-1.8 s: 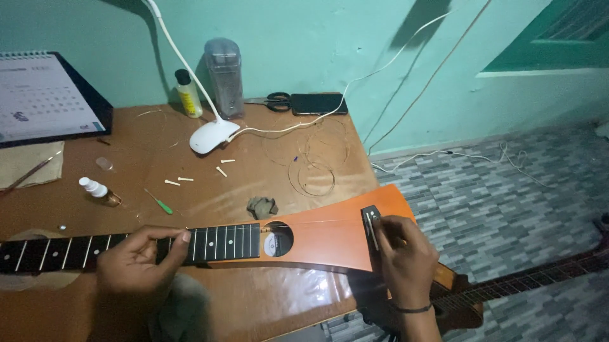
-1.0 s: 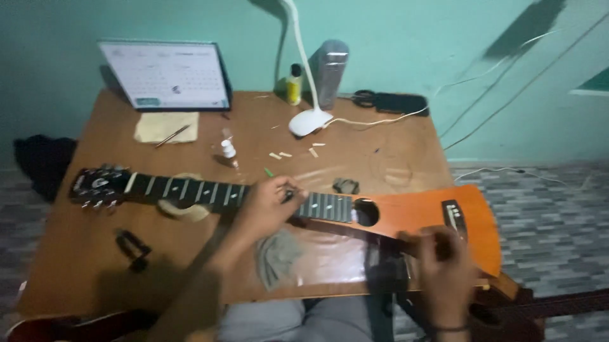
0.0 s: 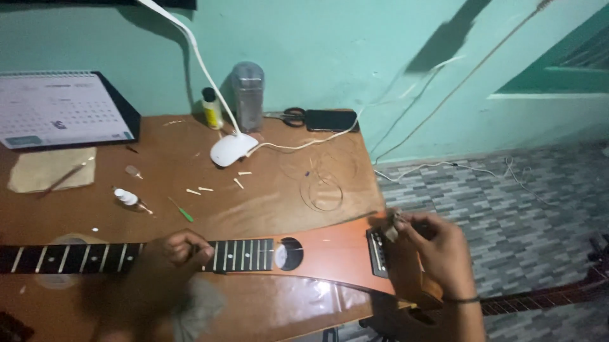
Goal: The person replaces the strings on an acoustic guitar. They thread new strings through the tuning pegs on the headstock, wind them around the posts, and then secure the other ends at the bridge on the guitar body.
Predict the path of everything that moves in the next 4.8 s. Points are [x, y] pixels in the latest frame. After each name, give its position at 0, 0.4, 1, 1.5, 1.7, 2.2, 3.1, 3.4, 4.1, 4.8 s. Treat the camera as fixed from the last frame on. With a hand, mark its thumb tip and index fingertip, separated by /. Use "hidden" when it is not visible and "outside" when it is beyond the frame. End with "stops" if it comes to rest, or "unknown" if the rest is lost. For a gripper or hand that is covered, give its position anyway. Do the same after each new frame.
small crumpled grey-brown rag: [394, 225] [383, 245] stops
thin metal guitar string: [257, 251] [270, 242] [276, 245] [234, 260] [179, 277] [165, 276] [177, 312] [185, 298] [205, 289] [207, 282]
left hand: [210, 250]/[205, 257] [207, 245]/[204, 247] [214, 246]/[214, 249] [197, 256]/[193, 263] [150, 274]/[145, 284] [119, 293]/[124, 285] [156, 338]/[149, 326] [163, 330]/[157, 320] [180, 271]/[205, 291] [210, 269]/[208, 287]
right hand: [394, 226]/[392, 220] [382, 242]/[393, 252] [379, 243]/[390, 249] [366, 247]/[365, 236] [260, 274]/[259, 265] [220, 270]/[221, 272] [197, 316]/[198, 271] [218, 313]/[215, 271] [204, 313]/[206, 275] [205, 308]/[205, 279]

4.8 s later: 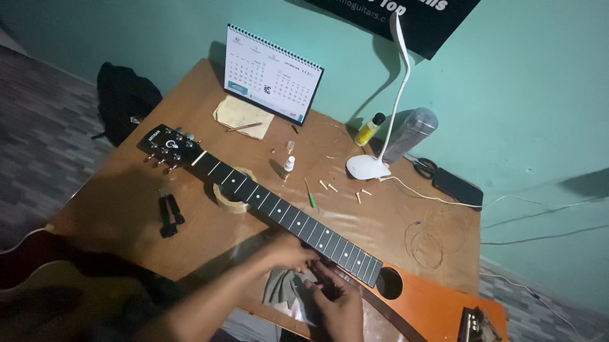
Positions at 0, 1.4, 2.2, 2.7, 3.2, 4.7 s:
thin metal guitar string: [312, 265] [237, 207] [172, 129] [166, 120] [173, 134] [172, 121]
left hand: [317, 256]/[306, 269] [191, 192]/[182, 207] [164, 127]/[172, 126] [156, 116]/[162, 105] [169, 129]/[172, 119] [161, 121]/[169, 122]
right hand: [307, 284]/[313, 261] [298, 237]/[301, 240] [174, 134]/[174, 141] [175, 128]/[177, 123] [181, 145]/[175, 139] [180, 126]/[183, 128]

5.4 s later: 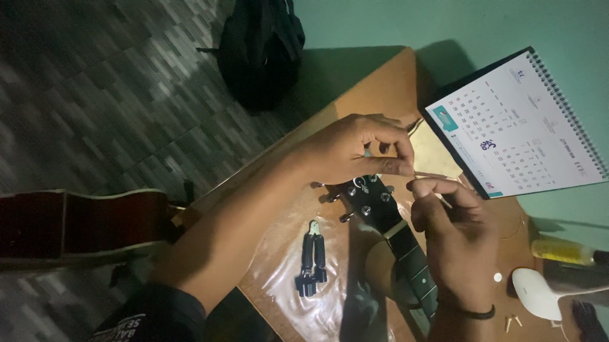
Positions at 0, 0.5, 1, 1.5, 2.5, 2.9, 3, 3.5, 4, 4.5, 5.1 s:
thin metal guitar string: [415, 178] [393, 188] [385, 184] [380, 183] [380, 184] [381, 182] [381, 181] stops
left hand: [408, 175]/[407, 171] [393, 178]/[387, 176] [381, 156]/[374, 155] [380, 163]/[380, 170] [380, 162]/[380, 171] [380, 164]/[376, 169] [379, 165]/[376, 169] [378, 169]/[370, 168] stops
right hand: [419, 187]/[415, 191] [395, 201]/[392, 196] [390, 198]/[387, 195] [382, 193]/[383, 193] [385, 195]/[386, 189] [386, 193]/[387, 188] [385, 191]/[388, 185] [379, 186]/[380, 181] [377, 187]/[379, 184] [379, 187]/[374, 188] [387, 191]/[379, 188]

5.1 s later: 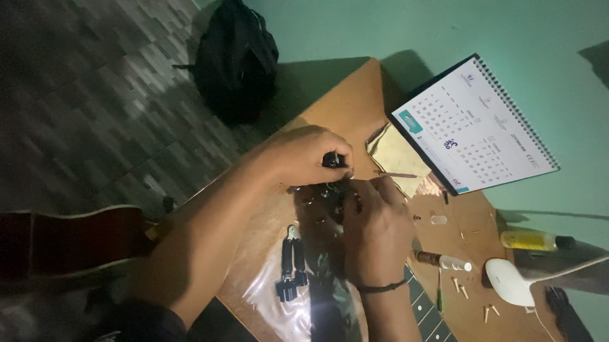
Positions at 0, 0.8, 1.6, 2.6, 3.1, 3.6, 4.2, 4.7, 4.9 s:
thin metal guitar string: [347, 180] [346, 184] [347, 179] [347, 181] [355, 189] [370, 210] [379, 221] stops
left hand: [347, 170]/[342, 175] [338, 169]/[335, 173] [332, 182]/[349, 167] [343, 175]/[344, 174] stops
right hand: [357, 191]/[350, 189] [350, 197]/[351, 191] [364, 192]/[352, 189] [356, 190]/[350, 187] [362, 200]/[366, 180] [386, 229]/[395, 215] [388, 250]/[399, 239] [393, 252]/[398, 246] [393, 252]/[401, 245]

